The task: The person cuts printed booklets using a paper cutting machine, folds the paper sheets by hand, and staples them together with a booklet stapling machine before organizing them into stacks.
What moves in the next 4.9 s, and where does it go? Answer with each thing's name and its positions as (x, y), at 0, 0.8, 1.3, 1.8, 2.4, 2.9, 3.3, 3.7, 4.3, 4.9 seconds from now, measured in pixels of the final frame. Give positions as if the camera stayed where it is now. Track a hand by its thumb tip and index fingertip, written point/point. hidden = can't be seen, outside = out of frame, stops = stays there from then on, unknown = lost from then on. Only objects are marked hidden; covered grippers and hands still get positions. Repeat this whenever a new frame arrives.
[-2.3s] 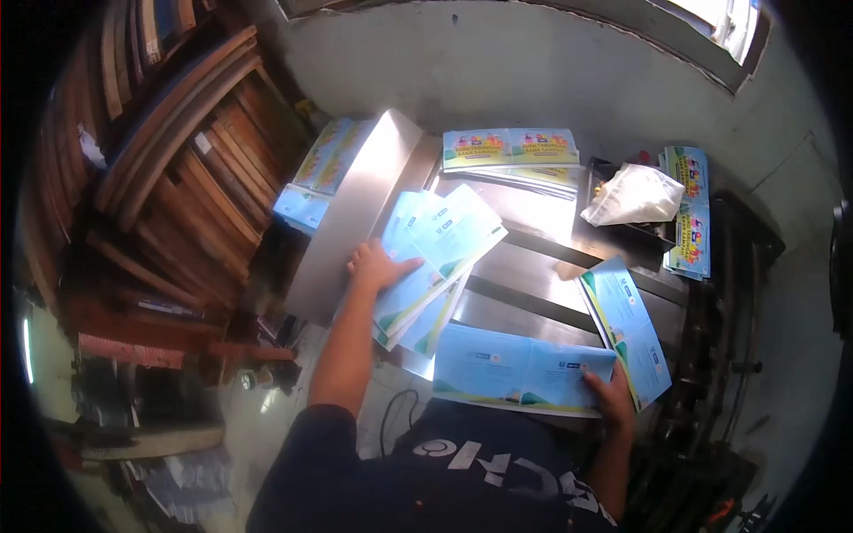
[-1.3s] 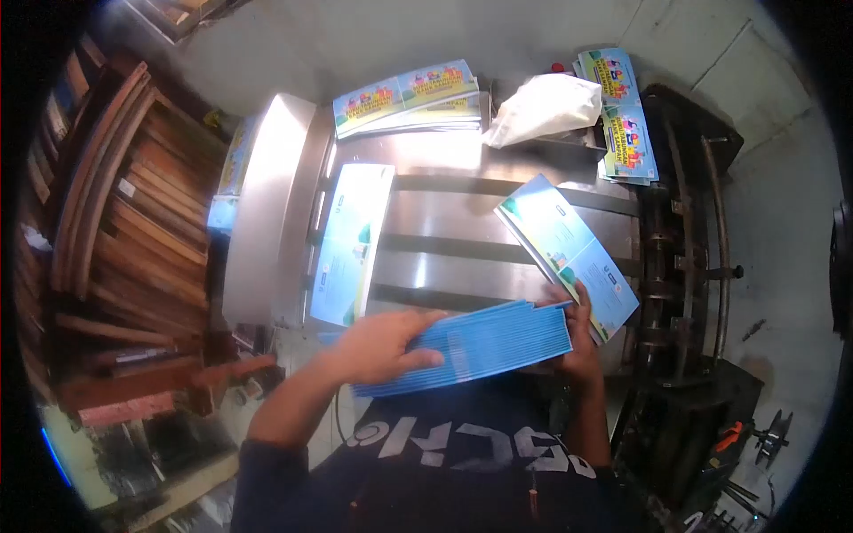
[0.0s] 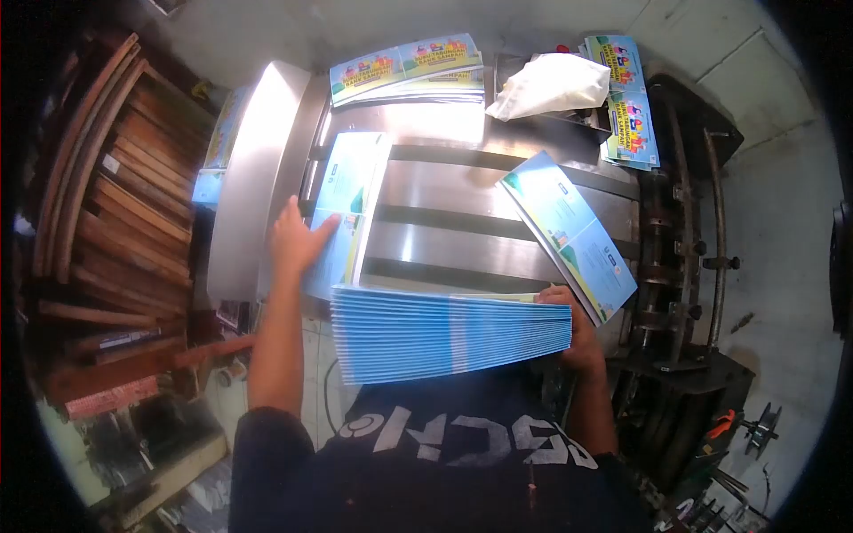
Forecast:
thick stack of blue booklets: (453, 334) (461, 337) (450, 324) (440, 301) (426, 297) (410, 307) (376, 294) (362, 297) (384, 330) (402, 330)
thin bunch of blue booklets: (346, 213) (470, 299) hidden hidden hidden hidden hidden hidden hidden hidden
left hand: (332, 215)/(300, 198) (423, 323)/(419, 299) (319, 327)/(337, 282) (380, 368)/(356, 317) (377, 341)/(351, 314) (350, 306)/(337, 290) (351, 287)/(334, 288) (338, 309)/(320, 289) (382, 341)/(380, 289) (379, 342)/(379, 322)
right hand: (533, 332)/(540, 305) (530, 342)/(553, 281) (521, 338)/(561, 270) (523, 317)/(549, 264) (508, 305)/(514, 272) (492, 325)/(510, 285) (411, 272)/(389, 236) (403, 314)/(394, 250) (385, 380)/(373, 357) (588, 255)/(615, 227)

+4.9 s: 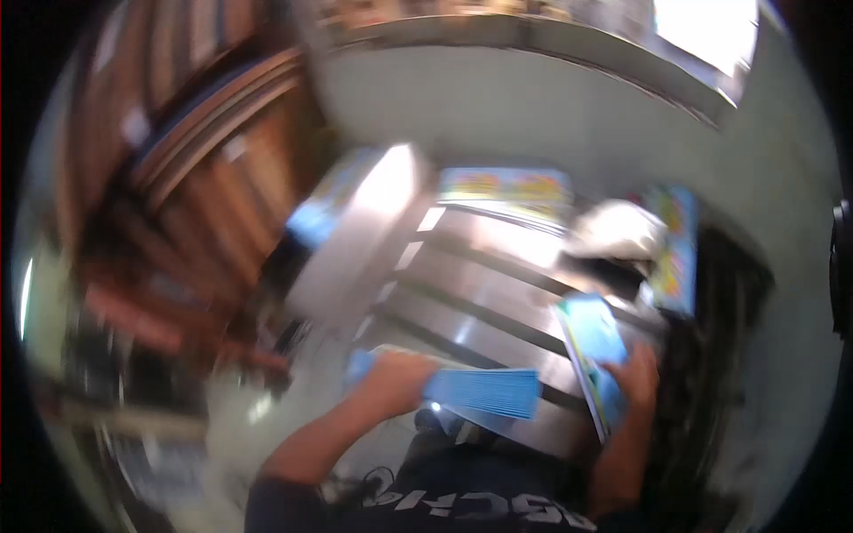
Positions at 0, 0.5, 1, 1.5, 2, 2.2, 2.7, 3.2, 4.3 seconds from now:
thick stack of blue booklets: (446, 385) (355, 468) (284, 520) outside outside outside outside outside outside
blue booklets with colourful front cover: (596, 360) (401, 439) (241, 458) (166, 451) (189, 426) (186, 439) outside outside outside

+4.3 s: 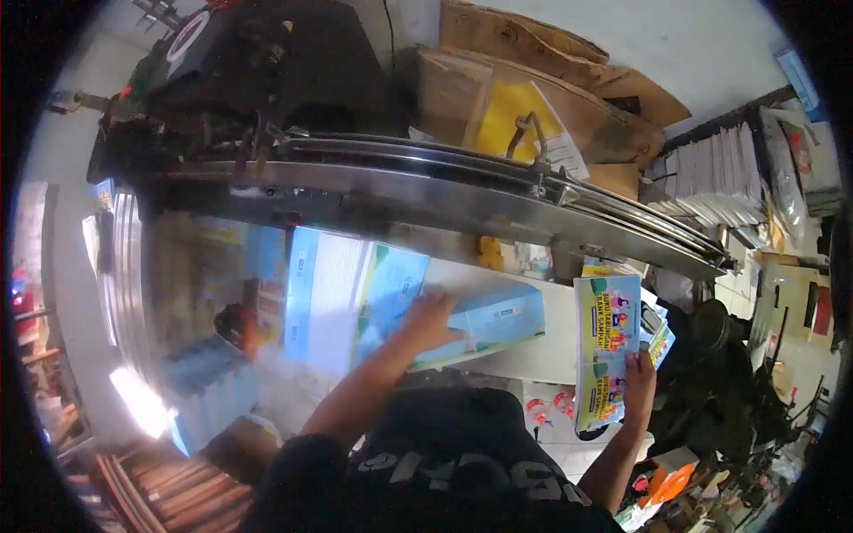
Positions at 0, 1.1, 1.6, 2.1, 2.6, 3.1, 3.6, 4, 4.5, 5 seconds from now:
thick stack of blue booklets: (477, 324) (500, 354) (505, 355) (419, 380) stops
blue booklets with colourful front cover: (606, 352) (628, 402) (621, 345) (533, 365) (557, 326) (545, 303) (556, 302) stops
stack of blue booklets: (371, 301) (371, 301) (371, 301) (371, 301) (371, 301) (371, 301) (379, 302) (389, 318) (383, 305) (335, 326)
left hand: (464, 340)/(456, 298) (489, 357)/(500, 326) (490, 348)/(495, 309) (494, 431)/(507, 386) (199, 505)/(96, 445) (316, 319)/(297, 301) (341, 294)/(308, 289) (408, 336)/(367, 305) (393, 334)/(351, 307) (326, 349)/(311, 328)
right hand: (631, 355)/(628, 351) (652, 408)/(647, 405) (648, 351)/(650, 347) (559, 353)/(565, 355) (568, 319)/(578, 320) (543, 300)/(556, 275) (444, 281)/(449, 248) (431, 284)/(426, 243) (412, 282)/(409, 243) (386, 299)/(397, 276)

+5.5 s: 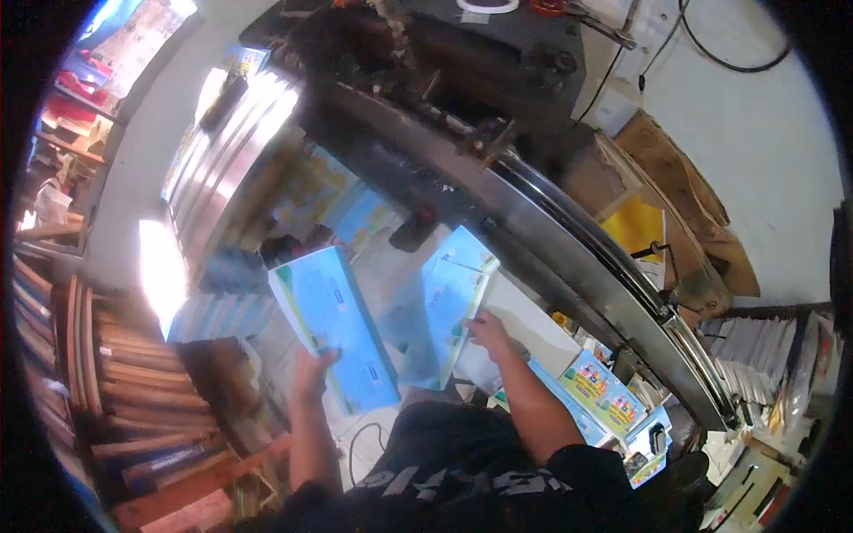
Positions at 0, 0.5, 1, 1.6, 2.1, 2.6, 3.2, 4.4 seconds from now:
stack of blue booklets: (335, 329) (331, 345) (370, 322) (394, 313) (419, 299) (431, 291) (432, 288) (505, 322)
short stack of blue booklets: (440, 304) (427, 292) (446, 280) (449, 271) (457, 264) stops
left hand: (337, 354)/(328, 334) (330, 369)/(322, 348) (358, 344)/(363, 323) (385, 329)/(387, 311) (410, 310)/(412, 296) (425, 305)/(415, 297) (422, 297)/(401, 281) (417, 293)/(411, 281)
right hand: (461, 323)/(466, 320) (455, 293)/(465, 296) (462, 302)/(480, 298) (446, 295)/(446, 305) (444, 311)/(462, 306) (444, 325)/(461, 310) (443, 325)/(478, 291) (526, 385)/(552, 354)

